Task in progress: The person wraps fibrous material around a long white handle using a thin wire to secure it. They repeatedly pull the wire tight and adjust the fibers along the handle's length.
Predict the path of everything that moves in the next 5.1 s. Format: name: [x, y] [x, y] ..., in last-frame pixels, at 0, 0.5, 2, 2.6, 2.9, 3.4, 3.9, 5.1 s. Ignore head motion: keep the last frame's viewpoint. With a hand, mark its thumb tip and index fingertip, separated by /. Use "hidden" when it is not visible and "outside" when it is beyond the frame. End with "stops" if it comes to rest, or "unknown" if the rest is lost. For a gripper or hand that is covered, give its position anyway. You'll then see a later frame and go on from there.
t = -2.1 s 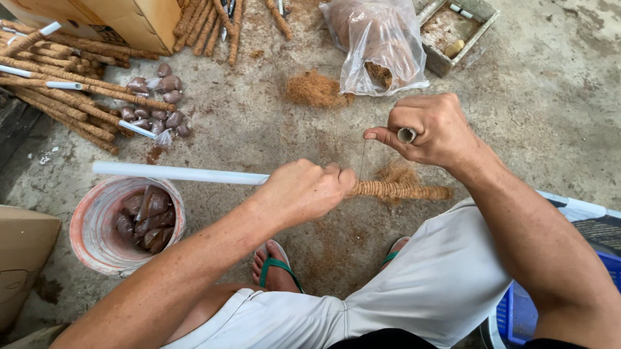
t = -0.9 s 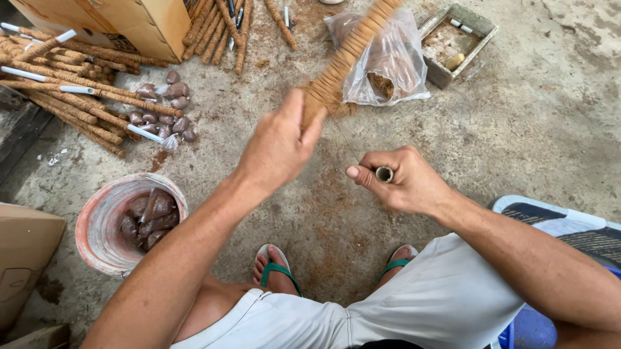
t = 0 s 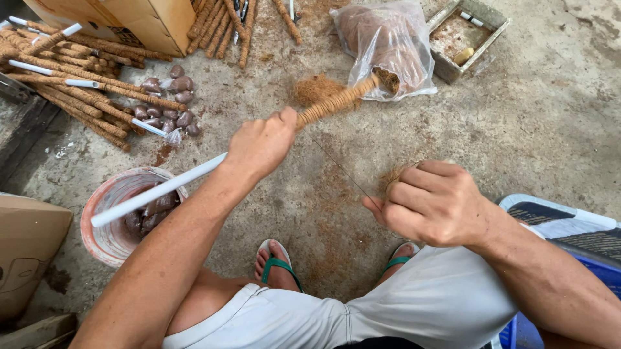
white pipe wrapped in coconut fiber: [267, 138] [299, 178] [255, 102] [224, 92] [217, 95] [208, 94] [200, 108] [311, 186]
tube spool of thin wire: [412, 213] [463, 165] [439, 130] [467, 118] [440, 152] [416, 185] [397, 245] [591, 127]
left hand: [286, 123]/[280, 125] [331, 180]/[331, 175] [273, 87]/[269, 77] [239, 81]/[236, 69] [233, 81]/[227, 79] [226, 83]/[215, 89] [218, 99]/[210, 99] [330, 198]/[326, 195]
right hand: [368, 193]/[407, 213] [407, 140]/[452, 154] [414, 103]/[408, 128] [436, 109]/[427, 130] [403, 154]/[396, 150] [381, 193]/[417, 213] [374, 243]/[393, 248] [541, 99]/[556, 120]

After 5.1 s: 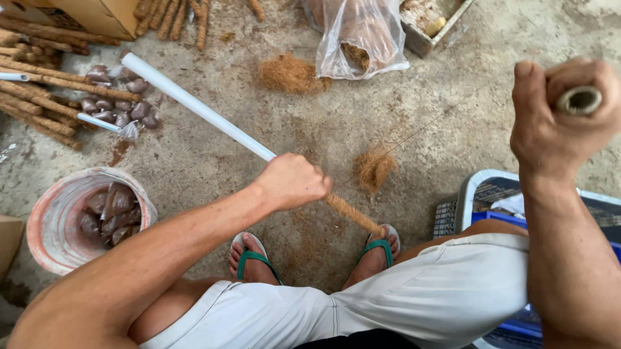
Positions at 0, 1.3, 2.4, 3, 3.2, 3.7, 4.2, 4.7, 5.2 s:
white pipe wrapped in coconut fiber: [291, 174] [271, 107] [218, 93] [263, 136] [285, 153] [319, 176] [297, 111] [228, 65] [237, 87]
tube spool of thin wire: [578, 102] [463, 89] [382, 246] [439, 204] [488, 132] [502, 66] [436, 87] [415, 131] [352, 231]
left hand: [312, 186]/[308, 182] [300, 102]/[293, 113] [241, 85]/[233, 85] [286, 137]/[280, 136] [311, 161]/[307, 158] [347, 191]/[332, 184] [324, 116]/[316, 120] [250, 63]/[246, 66] [258, 90]/[249, 83]
right hand: [528, 73]/[542, 95] [438, 99]/[451, 115] [376, 242]/[385, 237] [406, 151]/[435, 181] [455, 92]/[477, 121] [469, 56]/[485, 84] [409, 98]/[424, 108] [379, 137]/[395, 150] [352, 231]/[358, 221]

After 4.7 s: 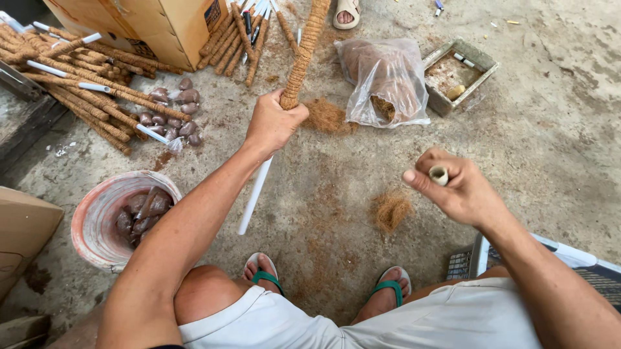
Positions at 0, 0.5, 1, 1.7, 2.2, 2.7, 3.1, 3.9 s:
white pipe wrapped in coconut fiber: [285, 109] [285, 126] [300, 157] [354, 186] [334, 129] [309, 117] [311, 119] [310, 126]
tube spool of thin wire: [439, 176] [376, 259] [416, 254] [493, 127] [444, 140] [449, 152] [467, 153] [448, 154]
left hand: [304, 109]/[299, 111] [303, 131]/[296, 125] [320, 155]/[320, 150] [371, 192]/[365, 191] [359, 136]/[350, 130] [333, 118]/[325, 107] [327, 114]/[323, 112] [325, 117]/[323, 115]
right hand: [407, 178]/[420, 192] [376, 260]/[382, 250] [394, 196]/[413, 222] [458, 122]/[474, 139] [419, 149]/[439, 163] [423, 155]/[429, 163] [455, 136]/[460, 138] [430, 135]/[430, 137]

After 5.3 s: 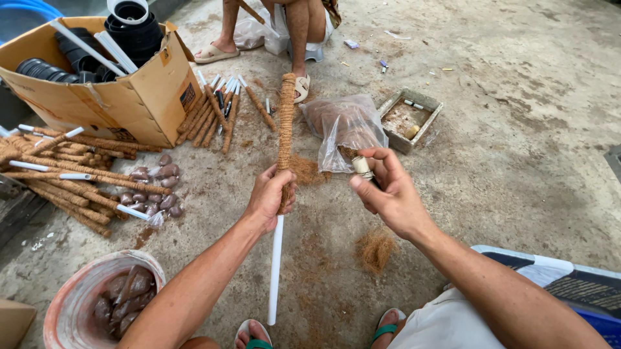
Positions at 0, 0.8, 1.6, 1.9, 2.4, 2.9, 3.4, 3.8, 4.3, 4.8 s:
white pipe wrapped in coconut fiber: [282, 189] [273, 187] [311, 206] [258, 185] [277, 177] [335, 159] [340, 161] [339, 162] [325, 165] [332, 186]
tube spool of thin wire: [365, 173] [330, 161] [299, 160] [283, 158] [299, 143] [367, 131] [370, 132] [368, 130] [356, 122] [371, 146]
left hand: [294, 177]/[292, 175] [283, 175]/[281, 176] [331, 196]/[318, 205] [255, 168]/[261, 179] [292, 169]/[265, 151] outside/[458, 328] outside outside [315, 167]/[302, 147] [345, 186]/[339, 175]
right hand: [353, 182]/[357, 157] [321, 170]/[317, 149] [282, 134]/[293, 149] [278, 127]/[263, 143] [285, 128]/[282, 140] [357, 117]/[350, 125] [361, 119]/[355, 127] [358, 117]/[352, 126] [338, 104]/[325, 105] [348, 139]/[338, 129]

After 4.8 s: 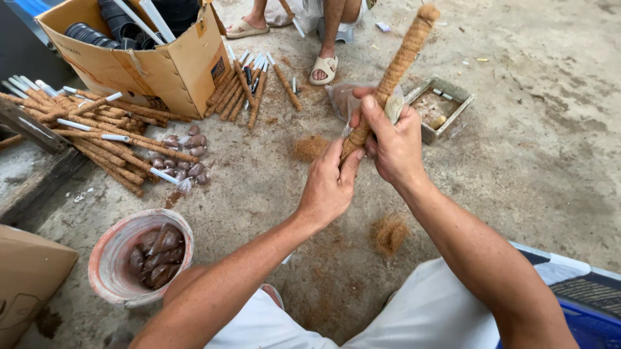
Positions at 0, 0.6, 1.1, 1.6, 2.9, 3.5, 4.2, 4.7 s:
white pipe wrapped in coconut fiber: [347, 150] [407, 193] [345, 139] [332, 135] [344, 141] [339, 148] [352, 138] [356, 143]
tube spool of thin wire: [391, 111] [406, 126] [414, 121] [395, 146] [412, 129] [393, 141] [399, 131] [395, 136]
left hand: [360, 151]/[355, 141] [412, 193]/[426, 203] [355, 135]/[365, 140] [344, 131]/[336, 120] [346, 136]/[355, 139] [359, 147]/[347, 137] [353, 148]/[346, 121] [348, 152]/[355, 138]
right hand: [368, 102]/[359, 93] [389, 124]/[394, 136] [388, 115]/[398, 134] [368, 139]/[376, 143] [393, 123]/[386, 129] [361, 137]/[368, 136] [369, 131]/[374, 141] [367, 138]/[362, 138]

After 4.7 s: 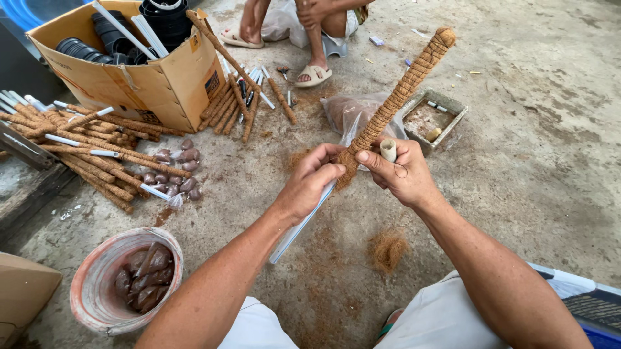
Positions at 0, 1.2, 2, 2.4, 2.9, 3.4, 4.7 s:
white pipe wrapped in coconut fiber: [349, 158] [356, 152] [357, 146] [357, 146] [360, 149] [360, 151] [348, 154]
tube spool of thin wire: [388, 152] [400, 147] [405, 144] [402, 144] [401, 148] [400, 149] [394, 150]
left hand: [342, 167]/[349, 153] [333, 158]/[336, 154] [334, 155]/[327, 156] [348, 170]/[346, 164] [350, 174]/[351, 165] [357, 175]/[354, 146] [356, 165]/[360, 148]
right hand: [361, 154]/[356, 154] [375, 146]/[380, 157] [380, 142]/[393, 159] [376, 142]/[375, 151] [377, 145]/[377, 157] [375, 146]/[371, 153] [372, 148]/[366, 136]

